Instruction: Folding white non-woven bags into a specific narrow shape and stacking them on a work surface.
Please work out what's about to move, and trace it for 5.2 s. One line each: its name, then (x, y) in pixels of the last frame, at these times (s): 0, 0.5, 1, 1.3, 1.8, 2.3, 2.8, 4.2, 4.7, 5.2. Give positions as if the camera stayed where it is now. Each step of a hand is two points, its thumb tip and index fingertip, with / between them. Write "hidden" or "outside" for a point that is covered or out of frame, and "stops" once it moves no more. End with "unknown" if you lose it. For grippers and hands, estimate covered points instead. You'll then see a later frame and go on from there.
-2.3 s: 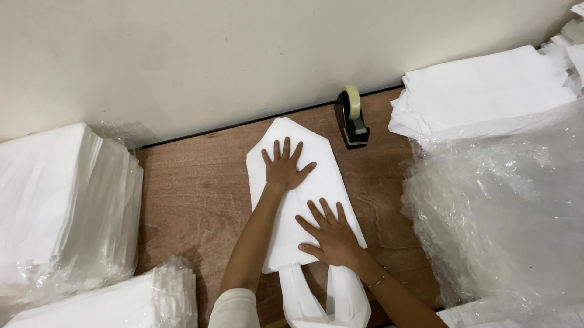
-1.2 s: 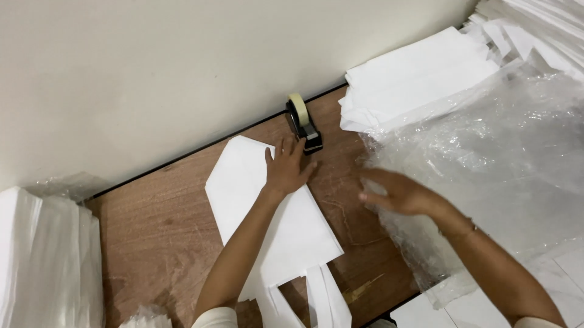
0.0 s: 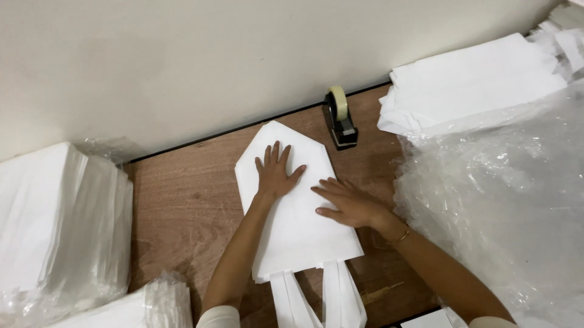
white non-woven bag: (470, 82) (470, 82) (481, 78) (509, 17) (400, 40) (289, 130) (295, 192) (288, 200) stops
left hand: (305, 165)/(291, 147) (392, 153)/(393, 134) (400, 150)/(400, 133) (436, 129)/(418, 98) (388, 55)/(386, 45) (214, 107)/(205, 91) (254, 177)/(245, 166) (224, 174)/(221, 171) (230, 179)/(230, 170) (230, 179)/(226, 168)
right hand: (318, 208)/(314, 189) (421, 113)/(428, 99) (441, 111)/(440, 107) (512, 45)/(502, 51) (507, 72)/(511, 32) (354, 230)/(365, 178) (339, 293)/(358, 240) (319, 165)/(332, 151) (315, 162)/(321, 150) (317, 164)/(321, 147)

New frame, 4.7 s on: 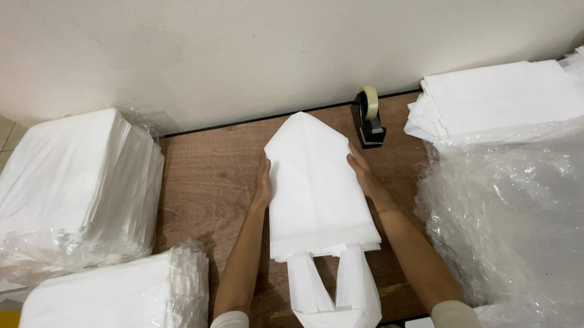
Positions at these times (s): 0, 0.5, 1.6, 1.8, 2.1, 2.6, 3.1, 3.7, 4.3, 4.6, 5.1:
white non-woven bag: (500, 98) (500, 98) (500, 98) (500, 98) (500, 98) (515, 93) (519, 62) (347, 112) (308, 178) (314, 188) (315, 187)
left hand: (265, 158)/(262, 152) (267, 157)/(260, 149) (325, 169)/(311, 152) (326, 171)/(311, 153) (324, 170)/(310, 152) (322, 170)/(309, 148) (371, 119)/(372, 118) (305, 101)/(291, 75) (274, 161)/(263, 141) (275, 180)/(269, 160) (277, 182)/(268, 162)
right hand: (349, 151)/(352, 143) (349, 154)/(352, 141) (356, 204)/(349, 188) (414, 143)/(419, 127) (448, 123)/(464, 109) (457, 128)/(454, 128) (557, 82)/(550, 77) (481, 176)/(484, 155) (352, 264)/(347, 227) (354, 285)/(344, 265) (364, 305)/(351, 283)

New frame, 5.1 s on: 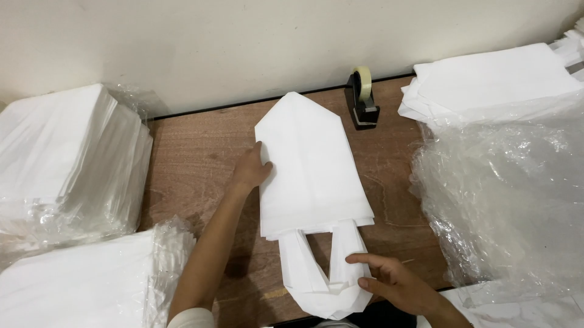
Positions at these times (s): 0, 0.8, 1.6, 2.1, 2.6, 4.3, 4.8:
white non-woven bag: (488, 80) (488, 80) (488, 80) (488, 80) (503, 72) (310, 120) (309, 160)
left hand: (269, 163)/(260, 144) (320, 145)/(310, 128) (322, 143)/(309, 125) (434, 107)/(427, 94) (438, 117)/(429, 104) (265, 108)/(249, 101) (272, 148)/(262, 135)
right hand: (360, 281)/(346, 261) (303, 203)/(307, 179) (325, 224)/(316, 205) (451, 106)/(453, 96) (456, 111)/(456, 107) (371, 186)/(356, 175) (354, 269)/(347, 242)

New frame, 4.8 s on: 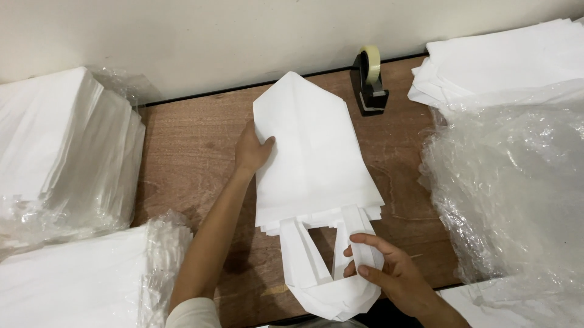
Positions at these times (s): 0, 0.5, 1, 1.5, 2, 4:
white non-woven bag: (502, 62) (502, 62) (502, 62) (502, 62) (502, 62) (385, 58)
left hand: (271, 137)/(260, 123) (278, 137)/(254, 116) (324, 127)/(312, 110) (326, 124)/(313, 109) (428, 96)/(427, 75) (292, 2)/outside
right hand: (359, 269)/(351, 239) (391, 276)/(382, 240) (309, 196)/(312, 170) (317, 191)/(315, 169) (461, 97)/(461, 86) outside/(475, 10)

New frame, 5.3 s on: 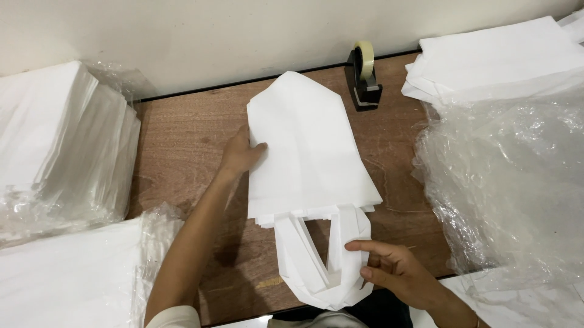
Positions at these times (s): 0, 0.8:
left hand: (264, 144)/(253, 128) (314, 123)/(303, 100)
right hand: (362, 269)/(348, 247) (316, 194)/(316, 164)

